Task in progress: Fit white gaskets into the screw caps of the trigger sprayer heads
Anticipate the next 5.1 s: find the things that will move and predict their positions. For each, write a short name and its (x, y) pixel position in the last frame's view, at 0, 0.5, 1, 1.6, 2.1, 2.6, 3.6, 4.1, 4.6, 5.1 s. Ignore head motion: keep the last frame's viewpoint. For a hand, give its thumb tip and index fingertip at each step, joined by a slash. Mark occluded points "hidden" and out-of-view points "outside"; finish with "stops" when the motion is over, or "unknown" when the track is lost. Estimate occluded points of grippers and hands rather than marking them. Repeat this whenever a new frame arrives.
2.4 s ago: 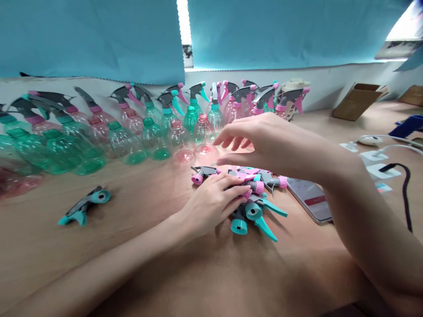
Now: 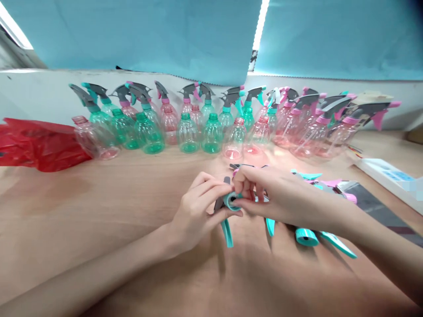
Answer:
teal and grey trigger sprayer head: (227, 208) (245, 197) (243, 190) (236, 193) (238, 196) (242, 197) (240, 187) (239, 186) (233, 182) (228, 182)
white ring gasket: (233, 202) (240, 199) hidden hidden hidden hidden (244, 183) (241, 194) (246, 238) (242, 244)
left hand: (243, 212)/(238, 194) (246, 208)/(244, 193) (231, 196)/(237, 196) (232, 199)/(236, 198) (240, 204)/(239, 191) (237, 205)/(240, 193) (241, 201)/(238, 185) (237, 199)/(235, 186) (232, 191)/(230, 178) (229, 190)/(227, 176)
right hand: (241, 203)/(243, 198) (249, 205)/(246, 189) (246, 203)/(247, 193) (243, 201)/(243, 192) (240, 201)/(243, 191) (247, 203)/(244, 191) (251, 184)/(255, 174) (247, 192)/(247, 176) (248, 187)/(251, 183) (239, 253)/(242, 245)

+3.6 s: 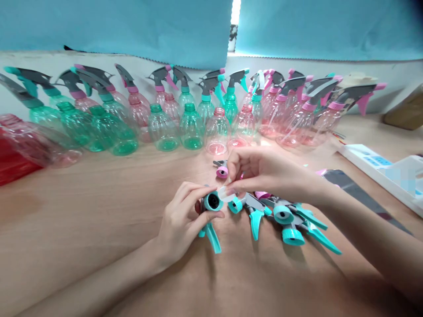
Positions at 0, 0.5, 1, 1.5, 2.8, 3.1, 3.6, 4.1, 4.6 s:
teal and grey trigger sprayer head: (211, 209) (209, 208) (205, 199) (202, 199) (207, 209) stops
white ring gasket: (223, 192) (220, 205) (224, 264) (223, 265) (208, 201) stops
left hand: (221, 211)/(218, 192) (217, 209)/(214, 195) (212, 199)/(209, 184) (208, 198)/(205, 181) (219, 209)/(216, 193) stops
right hand: (230, 194)/(235, 182) (226, 205)/(224, 184) (227, 196)/(231, 191) (222, 270)/(225, 260) (222, 197)/(221, 200) (224, 194)/(222, 197) (227, 205)/(219, 195) (223, 201)/(217, 187) (216, 199)/(214, 187)

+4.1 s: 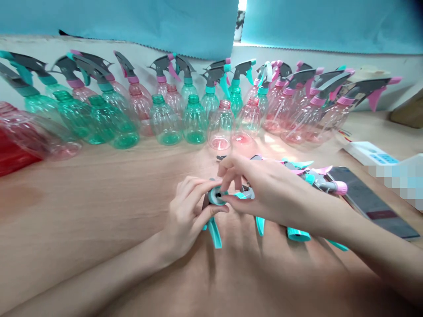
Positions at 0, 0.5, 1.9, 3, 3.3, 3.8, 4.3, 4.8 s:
teal and grey trigger sprayer head: (214, 203) (212, 203) (213, 209) (217, 197) (238, 178) (291, 175) (272, 190) (275, 187)
white ring gasket: (218, 195) (215, 194) hidden (222, 191) (250, 174) hidden hidden hidden
pink and grey trigger sprayer head: (225, 158) (225, 158) (225, 158) (225, 158) (225, 158) (225, 158) (243, 164) (242, 173)
left hand: (225, 204)/(223, 187) (224, 203)/(221, 187) (225, 206)/(218, 192) (225, 199)/(222, 181) (246, 183)/(249, 161) (299, 178)/(302, 164) (227, 168)/(243, 160) (233, 176)/(236, 174)
right hand: (230, 196)/(224, 181) (223, 193)/(221, 181) (229, 199)/(227, 182) (246, 187)/(241, 186) (317, 206)/(301, 187) (346, 231)/(323, 191) (270, 223)/(258, 169) (282, 216)/(271, 174)

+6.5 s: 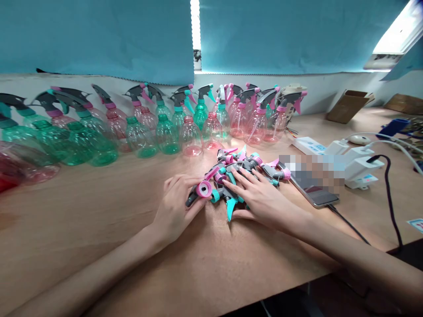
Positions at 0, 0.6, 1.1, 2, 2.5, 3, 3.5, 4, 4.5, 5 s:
pink and grey trigger sprayer head: (200, 191) (207, 218) (193, 205) (190, 199) (190, 203) (190, 200) (191, 200) (190, 200) (187, 198) (187, 197)
white ring gasket: (204, 189) (212, 216) hidden hidden hidden (193, 188) (190, 192) stops
left hand: (207, 195)/(204, 185) (218, 229)/(213, 208) (201, 209)/(198, 205) (194, 201)/(194, 196) (191, 202)/(194, 198) (195, 203)/(192, 187) stops
right hand: (228, 216)/(224, 181) (220, 209)/(231, 206) (206, 208)/(207, 200) (202, 197)/(201, 195) (214, 201)/(202, 204) (197, 187)/(200, 180) (197, 187)/(192, 193) (200, 191)/(196, 189) (199, 194)/(185, 184) (198, 193)/(185, 184)

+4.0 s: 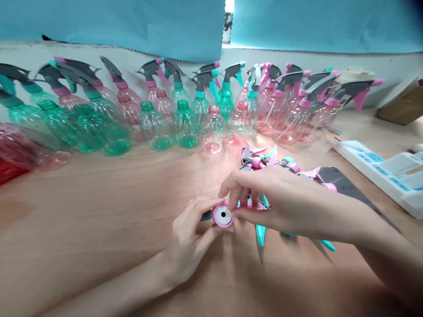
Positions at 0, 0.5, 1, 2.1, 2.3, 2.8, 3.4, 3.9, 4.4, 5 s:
teal and grey trigger sprayer head: hidden hidden hidden hidden hidden hidden (262, 190) (262, 190) (269, 181) (267, 168)
pink and grey trigger sprayer head: (217, 215) (215, 214) (215, 213) (219, 220) (219, 220) (210, 211) (152, 192) (149, 185) stops
white ring gasket: (223, 215) (222, 215) (221, 213) (225, 221) (225, 222) (213, 213) hidden hidden hidden hidden
left hand: (224, 223)/(225, 204) (223, 222)/(224, 206) (223, 221)/(224, 206) (226, 226)/(227, 217) (226, 226)/(228, 216) (218, 226)/(219, 211) (159, 201)/(156, 186) (198, 191)/(199, 181) (271, 185)/(256, 175) (265, 170)/(260, 161)
right hand: (238, 214)/(234, 212) (236, 219)/(218, 202) (234, 217)/(218, 201) (236, 221)/(210, 193) (233, 223)/(204, 193) (238, 227)/(219, 200) (259, 209)/(246, 179) (277, 205)/(255, 176) (286, 183)/(274, 168) (281, 179)/(278, 160)

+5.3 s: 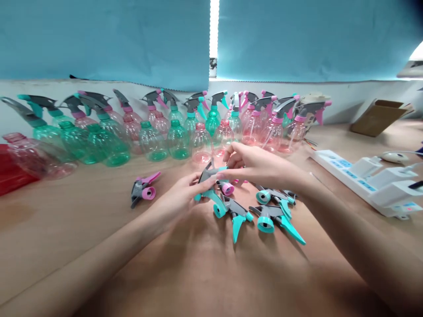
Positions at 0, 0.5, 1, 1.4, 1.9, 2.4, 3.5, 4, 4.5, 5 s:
teal and grey trigger sprayer head: (209, 182) (186, 224) (183, 216) (185, 217) (187, 217) (185, 216) (186, 219) (182, 210) (178, 211) (178, 212)
white ring gasket: hidden hidden (190, 214) (192, 216) (193, 218) (193, 219) hidden (204, 199) (185, 209) (188, 212)
left hand: (216, 180)/(221, 177) (200, 221)/(199, 206) (188, 222)/(192, 204) (187, 224)/(194, 213) (185, 223)/(193, 214) (185, 223)/(193, 214) (188, 225)/(195, 214) (189, 218)/(189, 203) (188, 217)/(186, 202) (187, 219)/(186, 203)
right hand: (218, 179)/(225, 169) (191, 210)/(205, 206) (198, 217)/(203, 211) (197, 224)/(202, 212) (202, 227)/(201, 216) (205, 229)/(198, 221) unknown

